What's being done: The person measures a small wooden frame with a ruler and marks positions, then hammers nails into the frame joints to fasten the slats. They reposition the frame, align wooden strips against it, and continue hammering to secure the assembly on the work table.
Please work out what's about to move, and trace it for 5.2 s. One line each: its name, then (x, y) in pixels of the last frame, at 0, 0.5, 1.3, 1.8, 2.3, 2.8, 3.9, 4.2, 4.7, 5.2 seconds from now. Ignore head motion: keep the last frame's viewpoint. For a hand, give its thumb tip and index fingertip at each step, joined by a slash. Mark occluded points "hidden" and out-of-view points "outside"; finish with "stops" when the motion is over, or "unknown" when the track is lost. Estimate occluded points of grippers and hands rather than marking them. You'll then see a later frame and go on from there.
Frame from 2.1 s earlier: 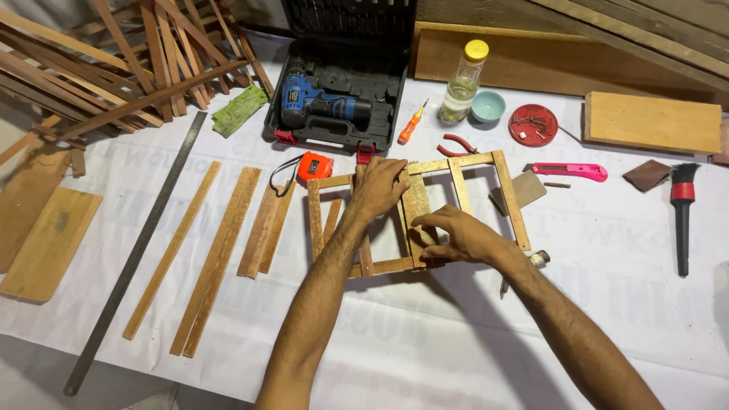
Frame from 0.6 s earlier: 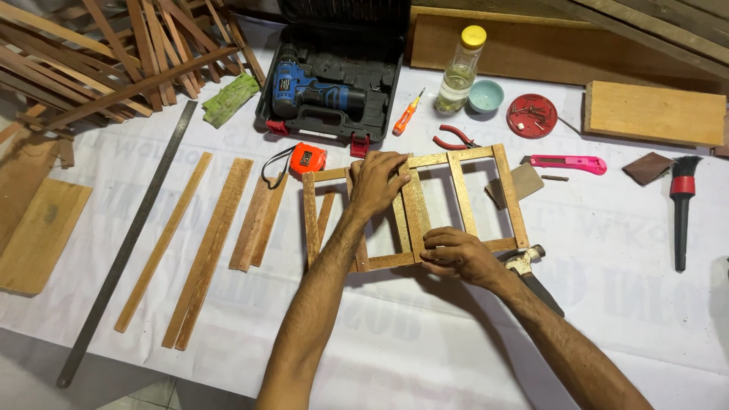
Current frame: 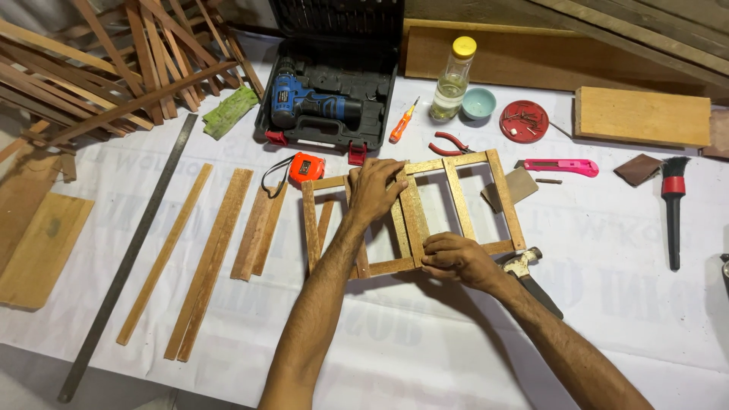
left hand: (408, 185)/(403, 166) (411, 185)/(405, 154) (505, 139)/(504, 130) (517, 123)/(526, 117) (514, 123)/(517, 117) (514, 122)/(517, 116) (540, 114)/(541, 108) (563, 116)/(558, 107) (567, 176)/(567, 170) (528, 260)/(527, 255)
right hand: (426, 268)/(425, 261) (437, 271)/(434, 250) (541, 143)/(540, 139) (546, 114)/(546, 110) (542, 121)/(542, 115) (538, 127)/(535, 120) (547, 115)/(548, 114) (566, 114)/(562, 111) (573, 184)/(574, 175) (523, 288)/(539, 265)

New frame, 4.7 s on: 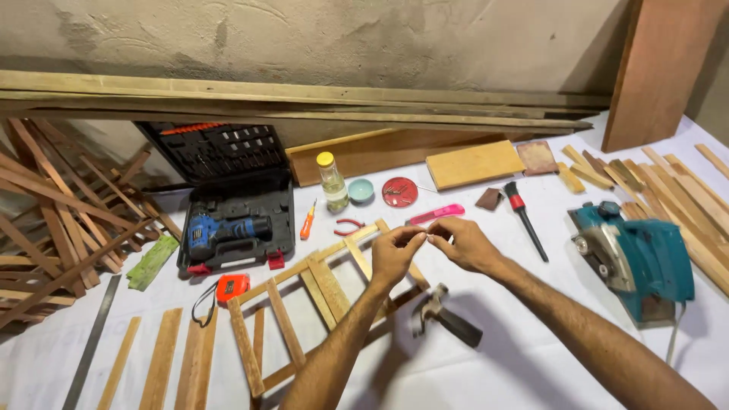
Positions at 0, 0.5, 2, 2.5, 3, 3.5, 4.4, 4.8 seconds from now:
claw hammer with black handle: (444, 319) (444, 316) (319, 245) (316, 250) (317, 252) (317, 251) (319, 247) (313, 247)
left hand: (422, 234)/(422, 228) (428, 309)/(428, 304) (299, 257)/(296, 253) (298, 260)/(295, 255) (295, 259)/(294, 259) stops
right hand: (429, 238)/(429, 231) (441, 334)/(446, 308) (310, 262)/(317, 244) (303, 267)/(314, 250) (306, 269)/(316, 252) (306, 267)/(316, 253) (309, 256)/(321, 252) (306, 254)/(315, 241)

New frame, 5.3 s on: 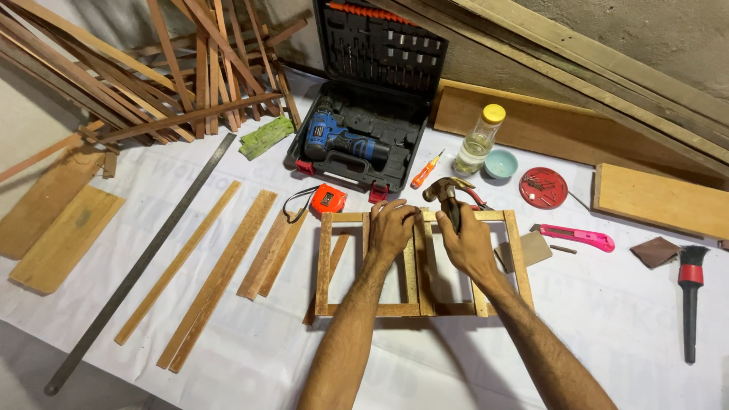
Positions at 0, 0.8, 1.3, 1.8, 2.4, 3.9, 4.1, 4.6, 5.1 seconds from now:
claw hammer with black handle: (450, 207) (442, 215) (445, 210) (439, 216) (463, 234) (446, 225) stops
left hand: (417, 215)/(417, 213) (414, 226)/(410, 202) (419, 222)/(409, 202) (414, 226)/(410, 203) (419, 229)/(407, 210) (431, 230)/(417, 217) stops
right hand: (440, 216)/(452, 220) (435, 221)/(445, 215) (437, 222)/(446, 217) (431, 230)/(441, 230) (449, 243)/(458, 242) (439, 232)/(451, 240) (440, 235)/(453, 237) stops

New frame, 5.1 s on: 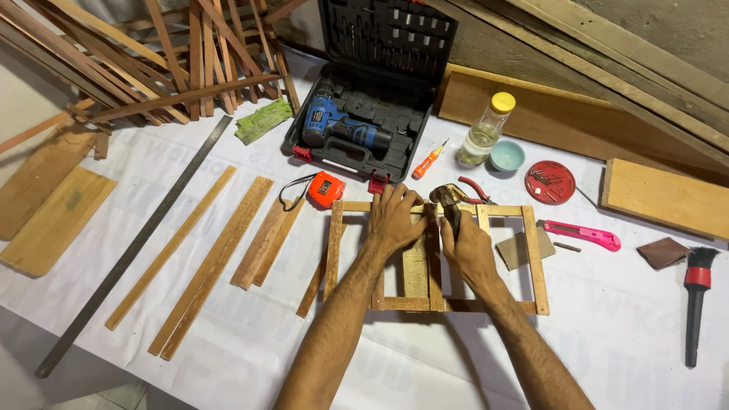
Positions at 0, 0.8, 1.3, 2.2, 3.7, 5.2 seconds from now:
ladder-shaped wooden frame: (433, 256) (434, 256) (431, 249) (424, 230) (423, 226) (429, 225)
claw hammer with black handle: (451, 212) (459, 214) (471, 276) (458, 263) (456, 259) (545, 312)
left hand: (433, 217)/(417, 204) (434, 220)/(420, 202) (431, 312)/(428, 283) (431, 278)/(426, 257) (429, 275)/(425, 258) (524, 291)/(530, 280)
right hand: (445, 221)/(453, 223) (450, 222)/(459, 231) (455, 303)/(470, 282) (444, 277)/(455, 265) (442, 273)/(455, 260) (542, 306)/(555, 288)

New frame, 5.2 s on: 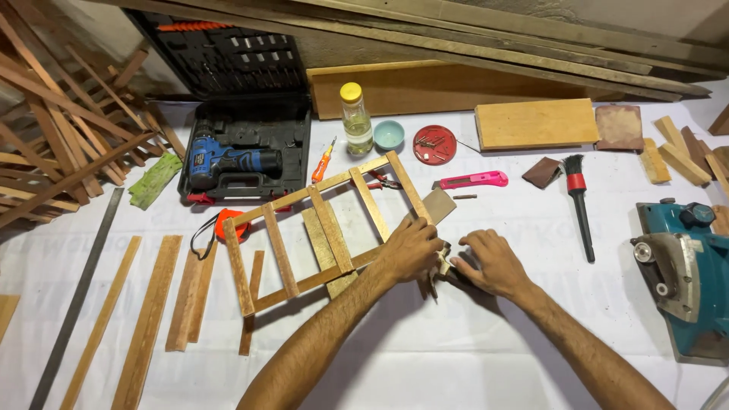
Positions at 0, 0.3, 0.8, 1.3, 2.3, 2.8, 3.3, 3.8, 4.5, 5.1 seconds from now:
claw hammer with black handle: (458, 271) (458, 275) (458, 275) (458, 275) (458, 272) (450, 271) (382, 258) (378, 256) (360, 265) (362, 266)
left hand: (434, 260)/(436, 248) (434, 191)/(435, 184) (433, 155)/(433, 150) (440, 151)/(443, 137) (437, 258)/(445, 253) (351, 261)/(351, 254) (348, 261)/(348, 257) stops
right hand: (454, 267)/(461, 246) (457, 178)/(458, 171) (445, 153)/(449, 151) (450, 140)/(456, 141) (458, 294)/(458, 259) (454, 282)/(459, 275) (384, 262)/(389, 268) (381, 260)/(386, 267) (364, 273)/(365, 261) (366, 273)/(368, 259)

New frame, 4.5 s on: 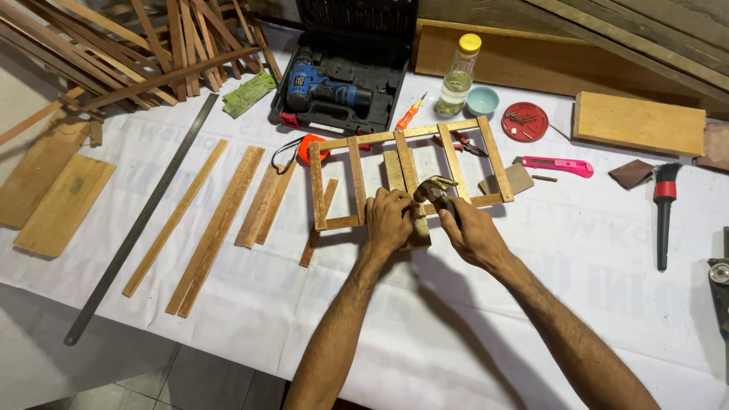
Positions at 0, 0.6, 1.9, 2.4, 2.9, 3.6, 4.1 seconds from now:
ladder-shaped wooden frame: (408, 174) (407, 174) (406, 178) (403, 175) (384, 197) (373, 209) (376, 213)
claw hammer with black handle: (442, 202) (444, 203) (451, 201) (454, 192) (438, 191) (426, 178) (441, 179)
left hand: (411, 211)/(413, 204) (415, 211)/(414, 207) (402, 196)/(416, 184) (398, 180)/(414, 172) (387, 205)/(395, 192) (384, 208)/(386, 197) (400, 205)/(382, 194)
right hand: (441, 212)/(441, 204) (442, 213)/(445, 203) (442, 213)/(447, 198) (452, 204)/(456, 187) (438, 205)/(438, 186) (427, 193)/(423, 172) (431, 196)/(438, 182)

